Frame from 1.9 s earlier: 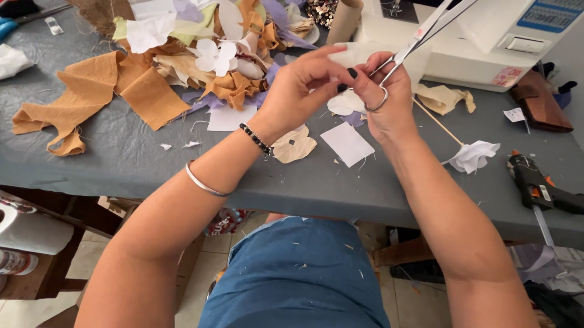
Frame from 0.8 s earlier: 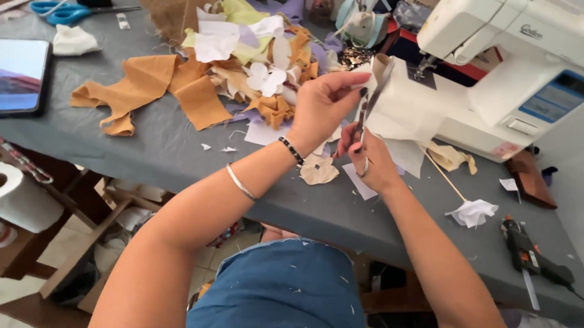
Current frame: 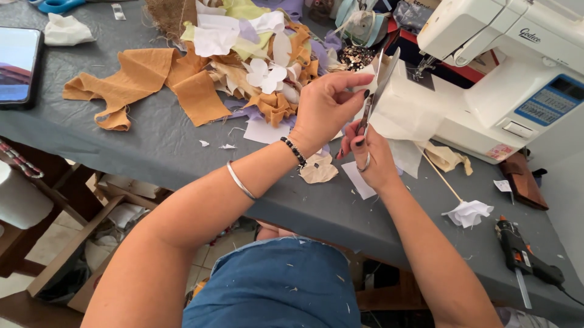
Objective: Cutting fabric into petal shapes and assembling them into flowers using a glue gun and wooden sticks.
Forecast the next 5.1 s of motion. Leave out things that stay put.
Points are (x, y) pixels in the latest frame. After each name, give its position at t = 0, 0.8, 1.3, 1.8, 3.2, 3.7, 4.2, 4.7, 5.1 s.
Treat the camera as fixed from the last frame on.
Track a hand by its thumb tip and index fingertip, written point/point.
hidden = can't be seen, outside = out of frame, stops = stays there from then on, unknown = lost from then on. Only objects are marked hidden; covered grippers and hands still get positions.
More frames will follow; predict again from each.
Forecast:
large silver scissors: (370, 102) (469, 158) (387, 289) (398, 286) (376, 248) (378, 248) (387, 237) (417, 237) (443, 240)
sheer white fabric sheet: (408, 109) (391, 129) stops
sheer white petal cutout: hidden (377, 178) (330, 306) (330, 288) (372, 226) (374, 224) (379, 213) (378, 222) (366, 246)
left hand: (359, 94)/(366, 76) (361, 187)/(372, 181) (315, 311)/(321, 317) (330, 295)/(330, 290) (368, 234)/(373, 239) (366, 228)/(366, 231) (380, 217)/(364, 225) (371, 224)/(361, 231) (360, 247)/(352, 245)
right hand: (357, 138)/(349, 142) (396, 187)/(412, 165) (332, 320)/(352, 313) (334, 293)/(358, 302) (351, 298)/(347, 284) (355, 304)/(359, 288) (365, 289)/(371, 281) (398, 285)/(377, 260) (371, 256)/(392, 254)

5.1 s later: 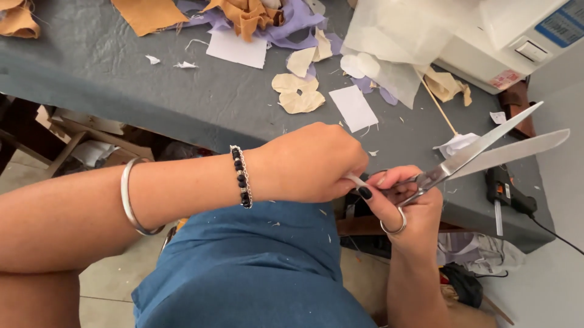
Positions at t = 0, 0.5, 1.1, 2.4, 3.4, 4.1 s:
large silver scissors: (440, 173) (447, 187) (363, 178) (376, 164) (386, 176) (422, 127)
sheer white petal cutout: (356, 180) (366, 169) (367, 139) (373, 136) (388, 141) (374, 96)
left hand: (350, 182)/(340, 179) (359, 176)/(362, 175) (359, 148)/(355, 169) (371, 144)/(361, 158) (382, 148)/(373, 157) (382, 105)/(372, 121)
right hand: (360, 190)/(383, 188) (377, 179)/(400, 191) (345, 236)/(330, 207) (347, 219)/(349, 212) (358, 228)/(365, 220) (386, 160)/(409, 163)

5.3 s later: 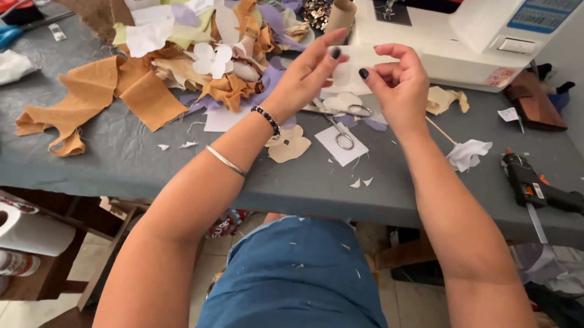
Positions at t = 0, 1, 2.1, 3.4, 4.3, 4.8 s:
large silver scissors: (330, 118) (330, 118) (329, 116) (475, 91) (363, 186) (360, 184)
sheer white petal cutout: (351, 69) (344, 73) (331, 42) (271, 89) (327, 168) (322, 170)
left hand: (336, 54)/(345, 33) (326, 56)/(330, 75) (327, 59)/(331, 37) (260, 128)/(263, 80) (281, 281)/(317, 169) (274, 287)/(313, 167)
right hand: (367, 72)/(379, 53) (376, 67)/(367, 58) (356, 143)/(347, 111) (443, 141)/(446, 133) (349, 269)/(335, 228) (345, 266)/(338, 230)

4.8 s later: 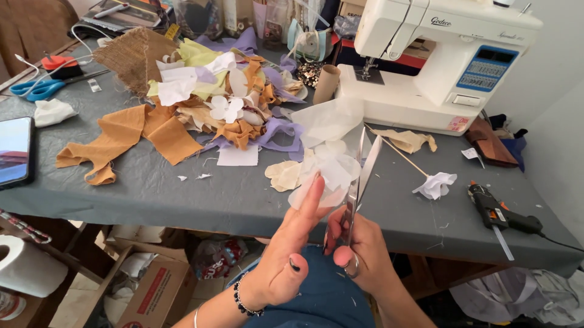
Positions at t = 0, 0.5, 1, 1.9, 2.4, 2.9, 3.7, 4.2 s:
large silver scissors: (353, 197) (358, 203) (366, 200) (356, 198) (384, 195) (415, 179) (355, 213) (322, 192)
sheer white petal cutout: (327, 180) (331, 180) (344, 180) (327, 180) (314, 183) (341, 209) (327, 178) (298, 176)
left hand: (297, 260)/(318, 183) (295, 258)/(318, 182) (313, 260)/(332, 184) (288, 252)/(321, 181) (243, 212)/(310, 176) (332, 230)/(345, 219) (335, 192)/(333, 172) (310, 189)/(302, 168)
right hand: (346, 257)/(337, 240) (353, 264)/(338, 241) (358, 256)/(345, 240) (346, 254)/(344, 246) (366, 237)/(351, 219) (364, 212)/(370, 203) (353, 266)/(327, 239) (312, 250)/(311, 234)

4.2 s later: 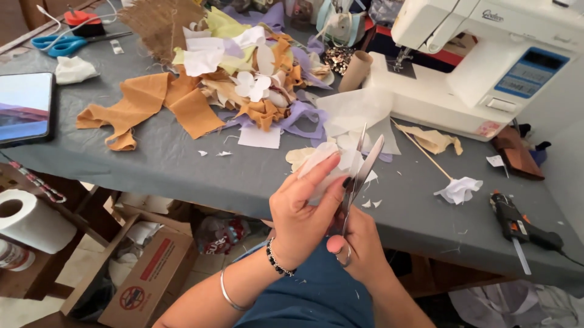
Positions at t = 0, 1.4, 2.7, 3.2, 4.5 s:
large silver scissors: (351, 187) (369, 196) (366, 203) (365, 205) (419, 169)
sheer white petal cutout: (328, 167) (345, 169) (329, 170) (326, 171) (365, 214)
left hand: (339, 181)/(335, 159) (347, 185)/(353, 171) (323, 189)/(336, 173) (314, 186)/(336, 175) (370, 224)/(372, 170)
right hand: (337, 245)/(331, 227) (354, 254)/(360, 248) (357, 269)/(371, 260) (357, 271)/(373, 260) (379, 211)/(388, 206)

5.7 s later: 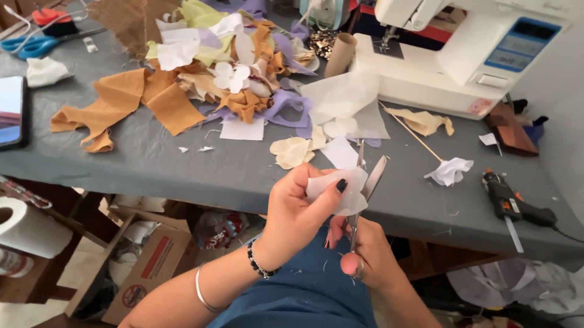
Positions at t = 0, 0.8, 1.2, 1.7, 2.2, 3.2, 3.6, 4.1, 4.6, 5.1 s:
large silver scissors: (358, 204) (352, 198) (355, 201) (358, 206) (358, 206) (360, 208) (376, 220) (434, 203) (446, 212) (424, 210)
sheer white petal cutout: (339, 190) (328, 192) (333, 192) (331, 191) (321, 185) (312, 177) (325, 178) (345, 204) (334, 198) (320, 202)
left hand: (336, 186)/(320, 199) (326, 194)/(311, 204) (330, 196)/(316, 203) (332, 190)/(310, 198) (324, 184)/(282, 188) (306, 179)/(305, 183) (328, 182)/(327, 182) (343, 211)/(340, 202) (342, 209)/(342, 202) (330, 213)/(328, 209)
right hand: (354, 265)/(336, 241) (345, 262)/(337, 247) (347, 260)/(342, 249) (349, 265)/(349, 253) (348, 267)/(354, 256) (346, 268)/(355, 258) (352, 269)/(344, 239) (367, 217)/(384, 209) (383, 221)/(397, 217) (370, 220)/(382, 218)

